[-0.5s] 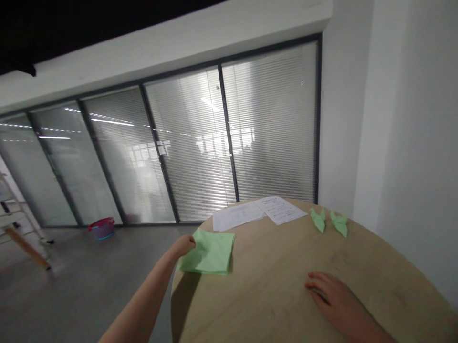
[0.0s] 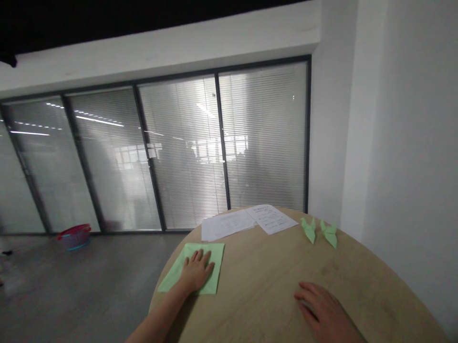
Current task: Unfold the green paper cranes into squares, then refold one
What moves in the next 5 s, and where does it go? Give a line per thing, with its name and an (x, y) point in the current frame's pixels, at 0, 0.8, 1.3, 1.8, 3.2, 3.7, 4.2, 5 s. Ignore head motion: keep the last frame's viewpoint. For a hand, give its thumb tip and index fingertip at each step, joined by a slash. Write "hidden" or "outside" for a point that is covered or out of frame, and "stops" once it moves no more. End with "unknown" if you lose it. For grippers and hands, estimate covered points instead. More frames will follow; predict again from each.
small green paper crane: (309, 230) (309, 230) (309, 230) (305, 228) (273, 270) (263, 252) (262, 251) (244, 258)
larger green origami paper: (329, 233) (329, 233) (329, 233) (329, 233) (329, 233) hidden hidden (292, 282)
left hand: (211, 264)/(209, 253) (274, 288)/(274, 275) (274, 288)/(275, 274) (269, 282)/(271, 273) (265, 256)/(266, 248) (260, 255)/(261, 242) (254, 258)/(258, 255) (274, 262)/(277, 250)
right hand: (302, 306)/(295, 299) (315, 238)/(318, 235) (314, 233)/(317, 231) (301, 230)/(304, 232) (285, 272)/(279, 267) unknown

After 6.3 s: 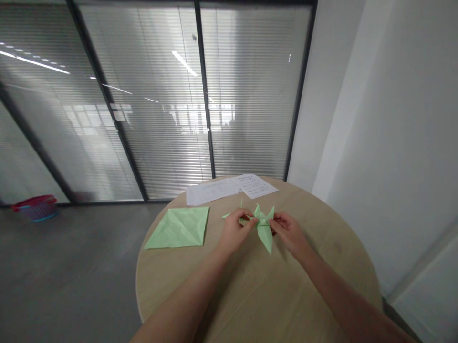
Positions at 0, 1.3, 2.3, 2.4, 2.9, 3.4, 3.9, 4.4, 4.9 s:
larger green origami paper: (264, 225) (256, 216) (257, 226) (258, 225) (255, 221) (252, 221) (264, 227) (257, 231) (256, 229)
left hand: (254, 220)/(253, 219) (255, 213)/(251, 217) (256, 223)/(259, 225) (256, 223)/(260, 224) (253, 217)/(255, 222) (248, 213)/(243, 212) (254, 213)/(254, 211) (252, 216)/(250, 224) (256, 222)/(256, 224)
right hand: (267, 220)/(268, 222) (266, 224)/(266, 225) (268, 224)/(268, 227) (268, 225)/(268, 227) (271, 222)/(272, 224) (266, 229)/(264, 217) (265, 226)/(265, 227) (263, 233)/(264, 237) (264, 232)/(260, 225)

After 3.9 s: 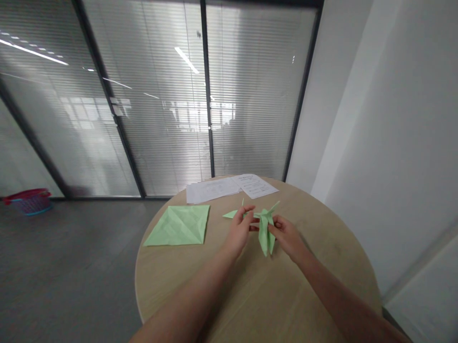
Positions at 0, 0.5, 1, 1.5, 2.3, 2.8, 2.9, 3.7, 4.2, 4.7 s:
left hand: (256, 213)/(256, 211) (254, 215)/(251, 223) (258, 222)/(257, 223) (259, 225)/(256, 217) (260, 224)/(262, 227) (256, 221)/(258, 221) (260, 224)/(257, 221) (249, 214)/(250, 219) (260, 229)/(264, 225) (259, 221)/(262, 222)
right hand: (266, 225)/(266, 227) (264, 233)/(265, 237) (265, 232)/(261, 225) (269, 226)/(263, 218) (267, 228)/(266, 221) (271, 224)/(272, 216) (269, 224)/(271, 215) (276, 218)/(275, 211) (271, 225)/(270, 221) (274, 225)/(277, 226)

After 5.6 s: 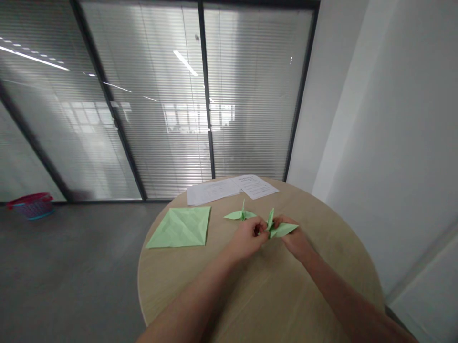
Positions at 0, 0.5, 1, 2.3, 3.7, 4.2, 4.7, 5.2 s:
larger green origami paper: (277, 228) (267, 226) (263, 225) (261, 214) (264, 226) (264, 224) (263, 228) (276, 222)
left hand: (267, 235)/(265, 235) (256, 218)/(251, 221) (246, 207)/(241, 211) (263, 228)/(270, 221) (255, 223)/(261, 219) (252, 219)/(256, 218) (246, 214)/(246, 213) (259, 224)/(266, 217)
right hand: (275, 232)/(274, 230) (276, 226)/(280, 228) (277, 222)/(280, 226) (274, 218)/(267, 217) (269, 222)/(268, 221) (270, 222)/(271, 221) (276, 217)/(276, 221) (288, 212)/(289, 218)

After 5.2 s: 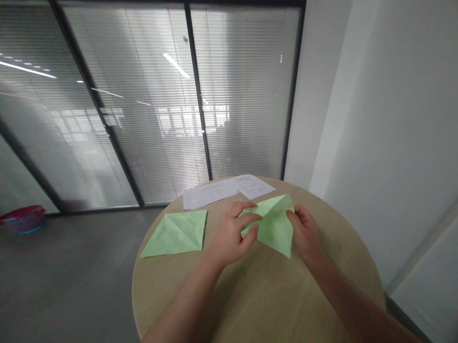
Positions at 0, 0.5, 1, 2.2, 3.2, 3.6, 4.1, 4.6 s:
small green paper crane: (241, 210) (241, 210) (241, 210) (241, 210) (241, 210) (241, 210) (243, 218) (250, 220)
larger green origami paper: (273, 223) (264, 232) (266, 228) (180, 233) stops
left hand: (255, 226)/(262, 219) (231, 201)/(228, 205) (244, 216)/(242, 217) (164, 215)/(158, 209) (202, 232)/(196, 222) (201, 229)/(196, 219) (238, 221)/(237, 210) (249, 232)/(252, 228)
right hand: (285, 211)/(287, 217) (281, 218)/(277, 215) (284, 217)/(281, 217) (271, 222)/(271, 228) (269, 225)/(270, 231) (264, 227)/(264, 235) (262, 222)/(258, 220) (258, 225)/(256, 216)

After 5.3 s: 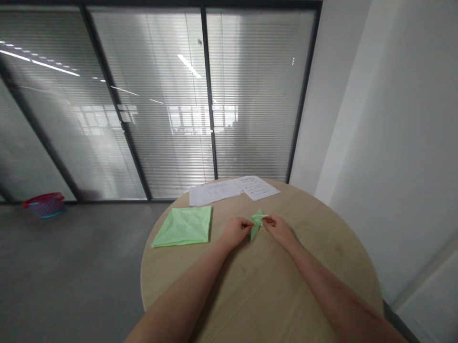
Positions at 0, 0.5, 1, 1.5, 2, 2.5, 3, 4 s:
small green paper crane: (258, 221) (258, 225) (257, 229) (254, 227) (257, 230) (258, 232) (258, 231) (270, 218)
left hand: (251, 228)/(255, 229) (246, 217)/(251, 213) (256, 222)/(256, 223) (253, 219)/(253, 220) (257, 224)/(255, 223) (255, 224)/(252, 226) (256, 221)/(252, 225) (252, 229)/(251, 231)
right hand: (262, 223)/(260, 221) (262, 220)/(261, 217) (261, 222)/(259, 216) (263, 222)/(259, 216) (263, 219)/(261, 219) (261, 219)/(262, 225) (259, 226)/(258, 226) (273, 210)/(273, 214)

